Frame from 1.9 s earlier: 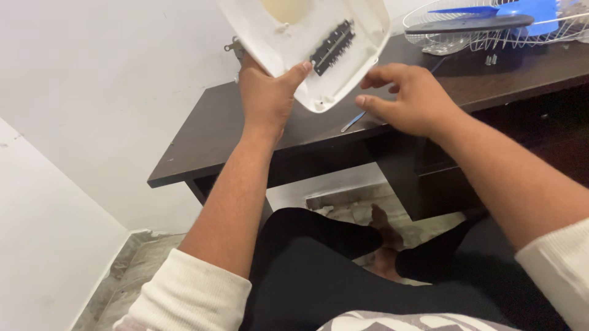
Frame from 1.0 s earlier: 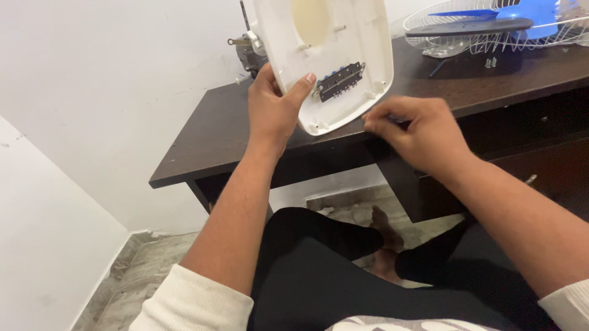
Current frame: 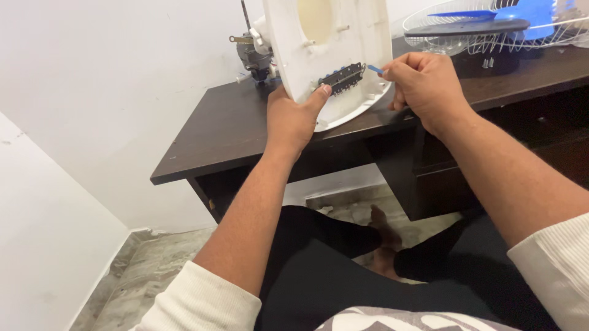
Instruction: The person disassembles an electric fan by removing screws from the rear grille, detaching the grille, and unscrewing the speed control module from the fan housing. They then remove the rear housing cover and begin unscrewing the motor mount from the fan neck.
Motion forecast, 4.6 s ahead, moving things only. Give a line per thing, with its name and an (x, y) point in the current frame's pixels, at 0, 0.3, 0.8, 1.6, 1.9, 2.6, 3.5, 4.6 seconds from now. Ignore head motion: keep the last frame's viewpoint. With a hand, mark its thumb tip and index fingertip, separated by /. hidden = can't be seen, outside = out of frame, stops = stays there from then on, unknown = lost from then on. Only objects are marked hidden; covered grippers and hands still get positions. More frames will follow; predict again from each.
left hand: (327, 88)/(320, 83) (321, 87)/(315, 81) (321, 87)/(317, 80) (319, 89)/(315, 81) (319, 90)/(313, 80) (315, 110)/(316, 87) stops
right hand: (386, 71)/(383, 78) (387, 66)/(382, 71) (387, 64)/(378, 71) (389, 65)/(376, 76) (389, 64)/(375, 76) (380, 74)/(383, 74) (379, 69)/(381, 76) (386, 61)/(379, 66)

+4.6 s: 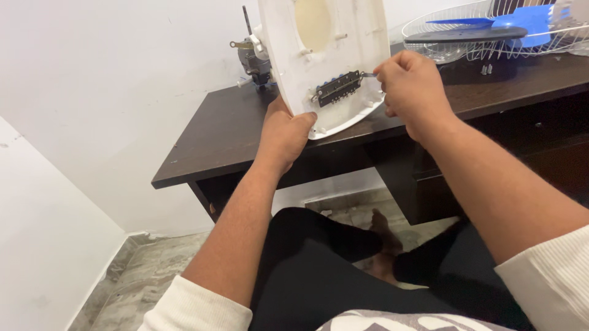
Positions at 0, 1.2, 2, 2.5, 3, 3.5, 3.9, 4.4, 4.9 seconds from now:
left hand: (312, 116)/(313, 94) (312, 116)/(314, 93) (309, 116)/(311, 94) (309, 114)/(309, 94) (309, 114)/(312, 92) (310, 115)/(310, 93) (310, 116)/(311, 93) (316, 110)/(313, 92) (319, 102)/(310, 91)

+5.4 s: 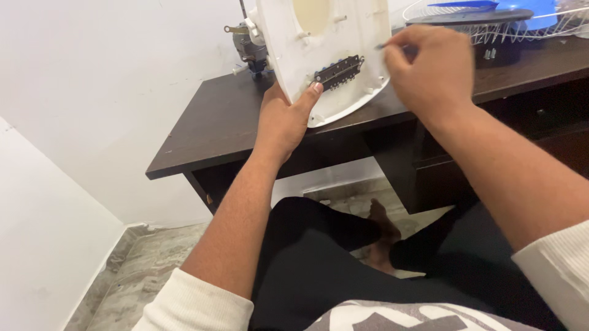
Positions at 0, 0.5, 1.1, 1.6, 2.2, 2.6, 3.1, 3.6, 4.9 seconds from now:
white fan body with motor: (320, 44) (322, 49) (322, 48) (321, 48) (318, 49) (326, 50) (309, 46) (312, 51) (308, 49)
thin blue screwdriver: (384, 46) (392, 81) hidden hidden hidden (396, 87) (386, 97) (383, 112) (365, 78)
small metal screw: (362, 58) (364, 62) hidden hidden (357, 66) (363, 64) (353, 59) (352, 73) (349, 70)
left hand: (317, 87)/(309, 78) (319, 88)/(310, 78) (316, 87)/(309, 80) (316, 87)/(310, 80) (314, 87)/(309, 78) (328, 78)/(303, 47) (335, 93)/(340, 58) (333, 92)/(342, 69) (332, 91)/(340, 68)
right hand: (396, 48)/(391, 48) (395, 82)/(396, 77) (362, 58)/(370, 67) (362, 61)/(369, 71) (362, 67)/(369, 68) (409, 59)/(401, 59) (387, 117)/(392, 100) (397, 116)/(396, 109) (379, 77)/(371, 86)

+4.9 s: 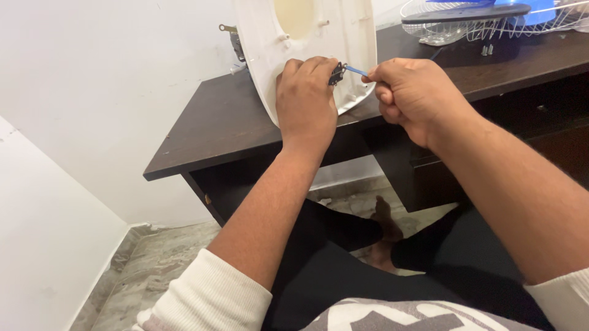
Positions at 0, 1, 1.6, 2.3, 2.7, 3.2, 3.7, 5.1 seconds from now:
thin blue screwdriver: (361, 73) (362, 71) (355, 77) (355, 69) (382, 84) (396, 88) stops
small metal screw: (344, 65) (345, 67) (347, 67) (344, 67) (346, 67) (345, 67) (345, 65) (494, 51)
right hand: (374, 72)/(367, 81) (374, 68)/(372, 77) (362, 76)/(362, 80) (375, 68)/(367, 67) (398, 80)/(392, 80) (361, 45)/(362, 63) (348, 67)/(355, 79) (490, 51)/(493, 49)

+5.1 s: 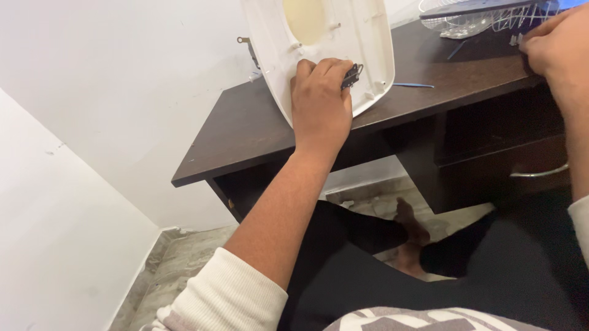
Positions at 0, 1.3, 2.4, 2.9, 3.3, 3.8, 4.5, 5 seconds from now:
white fan body with motor: (317, 48) (315, 47) (311, 48) (318, 49) (318, 49) (318, 49) (323, 52) (293, 59)
black speed switch module with blue buttons: (351, 77) (350, 77) (347, 73) (364, 64) (367, 85) (376, 87) (488, 52) (494, 53)
left hand: (344, 91)/(350, 66) (343, 92)/(348, 66) (346, 90)/(346, 57) (369, 76)/(367, 38) (368, 95)/(366, 62) (358, 70)/(356, 54) (308, 79)/(285, 69) (265, 93)/(250, 104)
right hand: (516, 40)/(519, 38) (535, 52)/(534, 51) (495, 37)/(487, 37) (377, 34)/(376, 50) (375, 72)/(383, 79) (374, 101)/(373, 79) (500, 40)/(515, 40) (519, 24)/(522, 27)

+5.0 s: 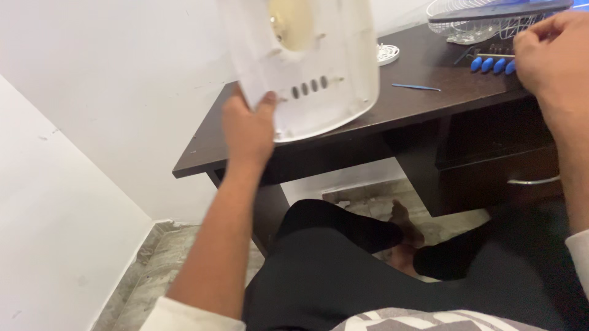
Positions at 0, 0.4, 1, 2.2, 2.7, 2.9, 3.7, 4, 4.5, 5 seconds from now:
white fan body with motor: (299, 57) (237, 70) (234, 66) (222, 50) (255, 39) (254, 38) (248, 35) (248, 32) (247, 34) (254, 40)
thin blue screwdriver: (416, 87) (416, 87) (416, 87) (408, 87) (406, 90) (405, 91) (412, 80) (411, 81) (409, 82) (416, 75)
white round vented motor cover: (385, 55) (385, 55) (385, 55) (385, 55) (413, 59) stops
left hand: (270, 89)/(254, 100) (205, 113)/(149, 101) (357, 66)/(263, 14) (245, 120)/(200, 72) (234, 118)/(235, 98) (233, 117)/(229, 98) outside/(278, 23) outside/(271, 30) outside/(274, 33) (277, 14)/(272, 28)
right hand: (522, 31)/(525, 34) (441, 12)/(439, 9) (404, 14)/(405, 20) (417, 89)/(419, 84) (417, 91)/(419, 87) (416, 91)/(422, 89) (432, 72)/(424, 76) (430, 74)/(422, 79) (430, 75)/(422, 80) (432, 71)/(424, 71)

